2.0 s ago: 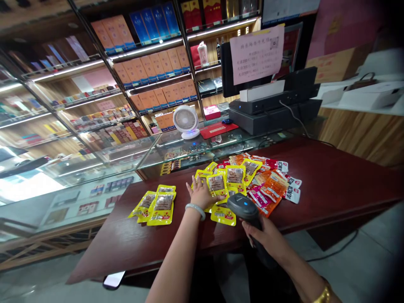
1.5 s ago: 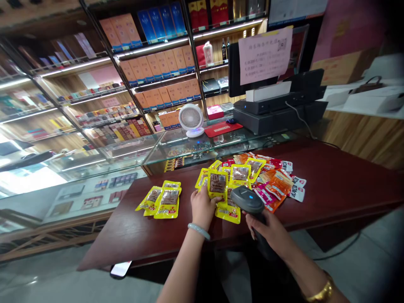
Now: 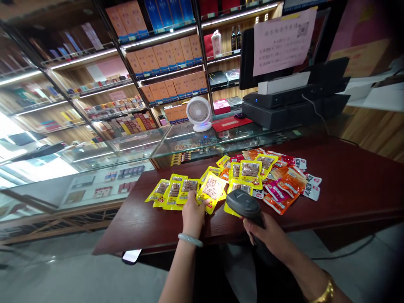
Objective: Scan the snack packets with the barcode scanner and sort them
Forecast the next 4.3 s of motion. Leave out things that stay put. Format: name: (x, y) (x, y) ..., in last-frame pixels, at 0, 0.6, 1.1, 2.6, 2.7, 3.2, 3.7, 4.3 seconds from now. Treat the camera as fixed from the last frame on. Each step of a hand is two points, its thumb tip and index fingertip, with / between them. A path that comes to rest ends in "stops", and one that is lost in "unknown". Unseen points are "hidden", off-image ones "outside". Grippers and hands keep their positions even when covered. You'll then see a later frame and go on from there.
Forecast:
black barcode scanner: (246, 210) (245, 208) (250, 205) (229, 218) (234, 218) (245, 214) (241, 206) (231, 208)
yellow snack packet: (211, 190) (171, 187) (173, 187) hidden hidden hidden hidden hidden
yellow snack packet: (210, 173) (210, 173) (218, 169) (170, 183) (168, 183) (171, 181) stops
yellow snack packet: hidden (213, 191) (213, 191) (213, 191) (213, 191) (212, 189) (201, 189) (185, 178)
left hand: (205, 201)/(199, 196) (199, 182)/(186, 173) (210, 180)/(205, 175) (169, 183)/(161, 177) (177, 183)/(169, 176) (210, 195)/(204, 193) (199, 196)/(192, 195) (200, 193)/(191, 183)
right hand: (242, 219)/(248, 226) (241, 218)/(244, 224) (245, 214)/(246, 217) (225, 231)/(231, 233) (229, 229)/(236, 233) (240, 224)/(245, 228) (236, 217)/(243, 224) (226, 218)/(230, 221)

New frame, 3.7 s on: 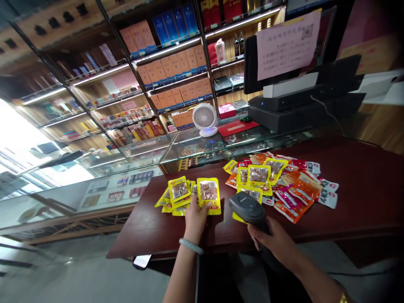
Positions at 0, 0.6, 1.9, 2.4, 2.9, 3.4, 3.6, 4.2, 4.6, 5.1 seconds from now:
black barcode scanner: (250, 213) (240, 215) (276, 221) (278, 219) (289, 219) (276, 208) (269, 211) (280, 212) (276, 212) (259, 205)
yellow snack packet: (209, 194) (193, 183) (199, 173) stops
yellow snack packet: (250, 196) (250, 196) (236, 203) (198, 201) stops
yellow snack packet: (259, 176) (259, 176) (259, 176) (259, 176) (255, 177) (238, 189) (198, 183) (189, 186) stops
yellow snack packet: hidden hidden hidden hidden hidden (252, 175) (252, 175) (254, 174) (247, 182) (228, 190)
left hand: (207, 201)/(201, 200) (208, 198)/(199, 188) (229, 209)/(223, 207) (233, 186)/(226, 185) (251, 188)/(243, 183) (234, 199)/(228, 196) (203, 192)/(194, 189) (246, 186)/(236, 187) (230, 189)/(228, 190) (212, 196)/(212, 199)
right hand: (246, 224)/(253, 232) (235, 225)/(240, 228) (271, 234)/(274, 238) (275, 229)/(274, 232) (287, 230)/(286, 233) (272, 217)/(273, 223) (266, 220)/(268, 224) (275, 222)/(274, 226) (272, 220)/(271, 222) (254, 213)/(258, 221)

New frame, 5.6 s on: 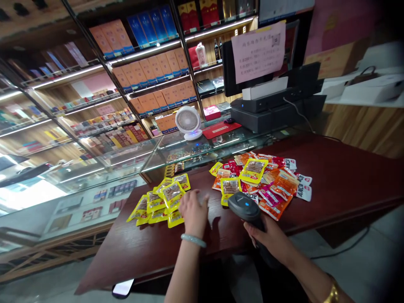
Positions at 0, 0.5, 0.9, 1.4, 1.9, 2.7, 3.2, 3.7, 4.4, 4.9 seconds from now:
black barcode scanner: (247, 212) (260, 211) (253, 208) (247, 205) (279, 204) (263, 193) (250, 196) (247, 195) (252, 195) (230, 208)
yellow snack packet: (230, 189) (232, 190) (223, 196) (182, 190) (176, 196) (176, 196) hidden hidden hidden hidden
yellow snack packet: (254, 170) (254, 170) (254, 170) (254, 170) (255, 168) (232, 181) (199, 184) (181, 188) (181, 188) hidden
yellow snack packet: (216, 168) (216, 168) (216, 168) (216, 168) (216, 168) (216, 168) (216, 168) (216, 167) (212, 167) (198, 177)
left hand: (204, 195)/(197, 192) (225, 197)/(220, 194) (215, 200)/(210, 198) (196, 186)/(187, 182) (249, 178)/(238, 173) (227, 190)/(224, 187) (189, 185)/(183, 187) (211, 167)/(207, 165) (203, 164)/(202, 165) unknown
right hand: (242, 222)/(245, 223) (255, 220)/(257, 223) (248, 217)/(249, 219) (244, 215)/(245, 216) (274, 211)/(278, 220) (258, 197)/(259, 206) (247, 204)/(253, 214) (243, 203)/(246, 208) (247, 202)/(250, 208) (227, 218)/(231, 222)

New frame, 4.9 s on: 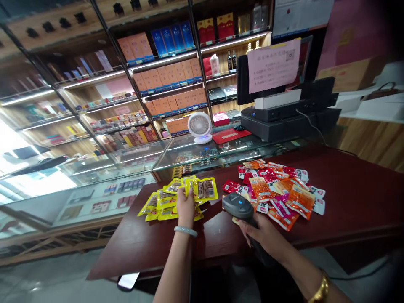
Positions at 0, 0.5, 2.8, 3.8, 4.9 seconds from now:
black barcode scanner: (241, 211) (242, 228) (268, 214) (284, 222) (289, 233)
yellow snack packet: (207, 179) (191, 188) stops
red snack packet: (232, 187) (232, 187) (235, 188) (221, 178) (221, 178)
orange snack packet: (246, 207) (246, 207) (246, 207) (254, 208) (216, 188)
right hand: (238, 221)/(240, 226) (240, 239)/(245, 243) (264, 222)/(262, 220) (279, 232)/(282, 236) (288, 247)/(290, 251)

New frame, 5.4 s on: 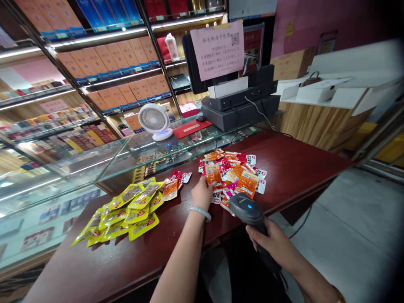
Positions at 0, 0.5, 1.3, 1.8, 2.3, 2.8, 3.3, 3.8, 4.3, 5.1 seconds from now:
black barcode scanner: (249, 214) (243, 209) (242, 215) (231, 219) (252, 225) (248, 218) (240, 221) (253, 224) (242, 217) (248, 223)
orange snack packet: (213, 174) (210, 188) (167, 197) (167, 197) (167, 197) (167, 197) hidden hidden hidden hidden
red snack packet: (217, 194) (213, 192) (207, 189) (182, 195) (168, 216) stops
magenta snack packet: (230, 189) (230, 189) (230, 189) (230, 189) (227, 185) (212, 190) (180, 195) stops
orange snack packet: hidden hidden hidden hidden hidden (224, 200) (224, 200) (227, 194) (216, 196) (168, 189)
left hand: (214, 184)/(209, 183) (206, 194)/(203, 194) (209, 197)/(199, 193) (186, 200)/(176, 196) (227, 190)/(222, 190) (202, 192)/(199, 191) (172, 194)/(166, 193) (230, 200)/(217, 198) (216, 206)/(207, 199) (211, 187)/(201, 185)
right hand: (244, 226)/(248, 232) (237, 222)/(245, 230) (237, 228)/(241, 231) (226, 232)/(232, 235) (247, 237)/(249, 237) (243, 233)/(248, 238) (235, 235)/(241, 241) (247, 237)/(250, 239) (236, 228)/(238, 230) (244, 236)/(246, 238)

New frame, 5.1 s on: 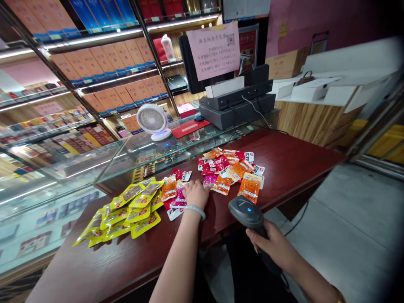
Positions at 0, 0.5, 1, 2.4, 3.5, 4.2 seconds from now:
black barcode scanner: (248, 216) (245, 218) hidden (238, 211) (245, 216) (232, 219)
magenta snack packet: (210, 181) (210, 183) (197, 187) (169, 187) (169, 187) hidden
orange snack packet: (222, 184) (222, 184) (222, 184) (211, 196) (194, 184) (194, 184)
red snack packet: hidden hidden hidden (223, 181) (219, 186) (179, 177)
left hand: (211, 184)/(201, 183) (207, 184)/(203, 183) (190, 191)/(188, 188) (208, 206)/(200, 197) (212, 184)/(210, 183) (179, 180)/(177, 177)

